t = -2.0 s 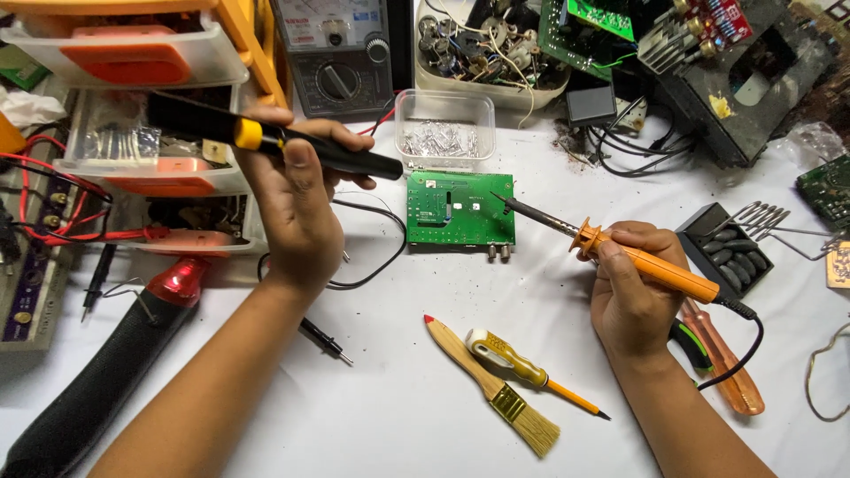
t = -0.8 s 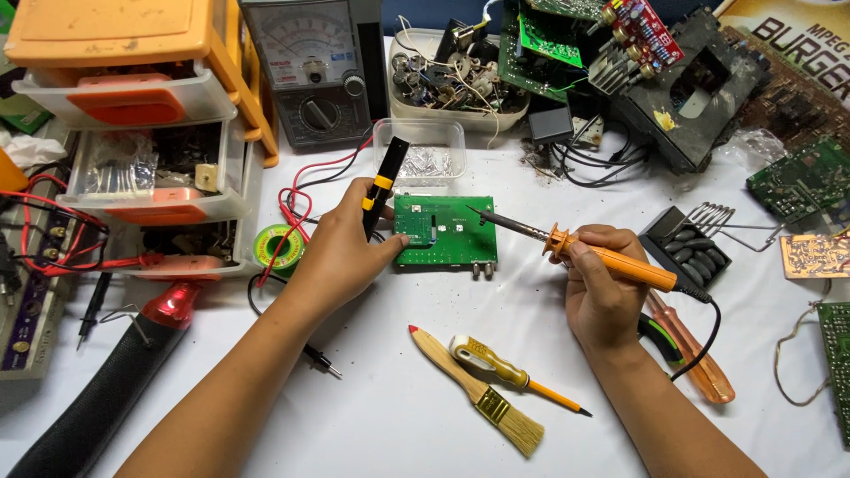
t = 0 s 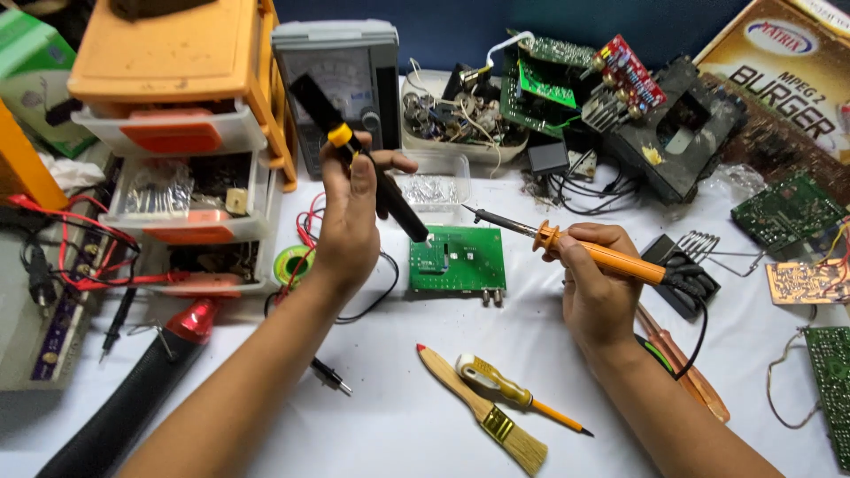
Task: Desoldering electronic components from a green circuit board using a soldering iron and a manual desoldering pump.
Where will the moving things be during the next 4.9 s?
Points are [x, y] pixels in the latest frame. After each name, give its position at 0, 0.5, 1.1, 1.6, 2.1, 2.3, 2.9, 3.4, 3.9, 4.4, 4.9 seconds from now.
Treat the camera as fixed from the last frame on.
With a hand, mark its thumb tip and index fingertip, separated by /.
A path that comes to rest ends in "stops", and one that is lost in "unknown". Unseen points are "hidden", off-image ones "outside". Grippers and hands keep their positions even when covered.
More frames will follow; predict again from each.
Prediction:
orange soldering iron: [563, 244] [529, 251] [533, 260] [527, 259] [524, 260] [524, 259] [524, 260] [521, 262] [520, 262] [523, 256] [524, 254]
black and yellow desoldering pump: [363, 159] [337, 184] [345, 193] [350, 195] [351, 196] [351, 195] [348, 192] stops
left hand: [356, 162]/[369, 144] [340, 193]/[343, 169] [345, 206]/[366, 185] [350, 207]/[371, 187] stops
right hand: [567, 238]/[576, 235] [531, 249]/[538, 243] [534, 254]/[542, 255] [526, 253]/[534, 252] [525, 253]/[533, 254] [523, 253]/[531, 254] [523, 253]/[531, 254] [521, 256]/[529, 257] [519, 256]/[530, 258] [523, 251]/[535, 253] [522, 249]/[533, 252]

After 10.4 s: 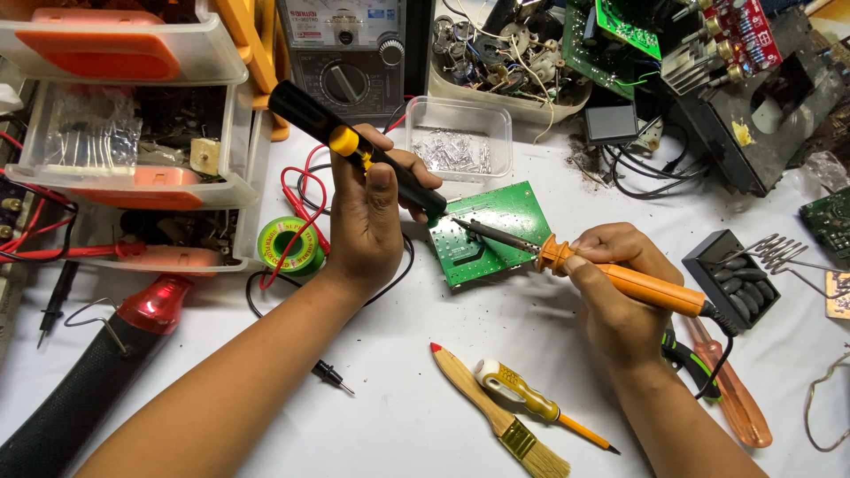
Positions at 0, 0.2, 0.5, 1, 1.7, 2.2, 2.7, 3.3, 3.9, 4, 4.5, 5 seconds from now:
orange soldering iron: [575, 262] [573, 261] [573, 260] [573, 259] [573, 259] [572, 257] [577, 242] stops
right hand: [575, 255]/[586, 256] [572, 254]/[584, 256] [575, 252]/[584, 255] [574, 252]/[587, 254] [574, 253]/[586, 254] [573, 253]/[585, 253] [577, 239]/[593, 237] [576, 242]/[591, 238] [578, 239]/[592, 237] [579, 238]/[593, 236] [578, 237]/[591, 234] [578, 237]/[588, 231]

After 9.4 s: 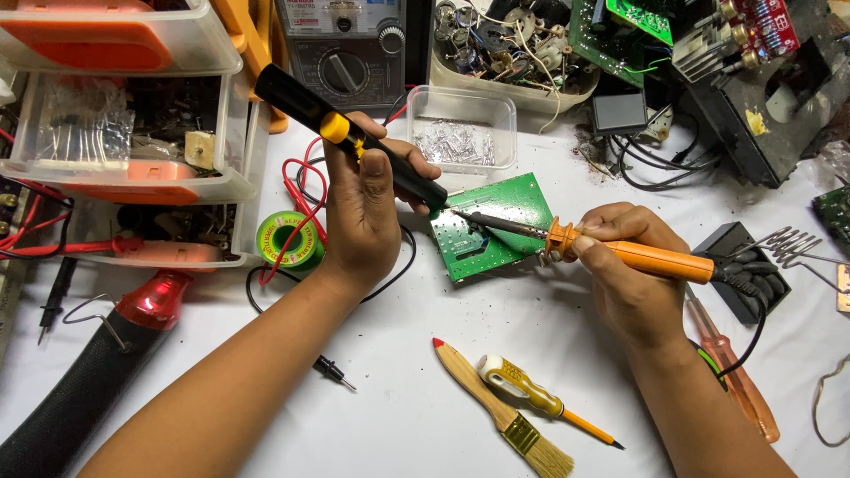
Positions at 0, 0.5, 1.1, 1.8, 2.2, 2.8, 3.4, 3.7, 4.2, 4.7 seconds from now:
orange soldering iron: [579, 242] [581, 242] [580, 251] [574, 264] [576, 256] [581, 245] stops
right hand: [581, 243]/[598, 244] [581, 242]/[600, 243] [579, 251]/[595, 251] [567, 262]/[587, 270] [573, 259]/[593, 262] [582, 245]/[603, 246] stops

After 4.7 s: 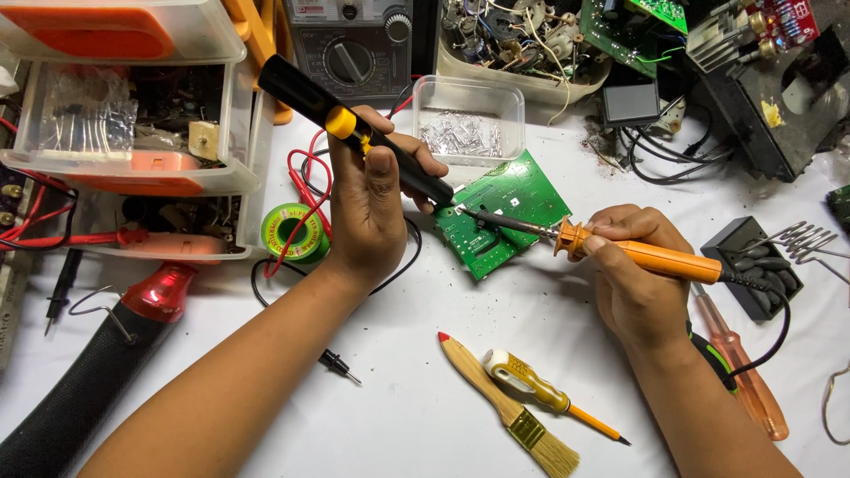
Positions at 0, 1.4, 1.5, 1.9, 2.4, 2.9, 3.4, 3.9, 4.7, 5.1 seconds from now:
black and yellow desoldering pump: [359, 134] [346, 132] [350, 122] [378, 124] [384, 77] [387, 40] [378, 84] [391, 123] stops
left hand: [376, 155]/[388, 137] [375, 153]/[358, 95] [375, 139]/[360, 82] [227, 101]/[397, 143] [252, 31]/[399, 103] [369, 6]/[404, 28] [416, 102]/[414, 72] [420, 138]/[418, 118] stops

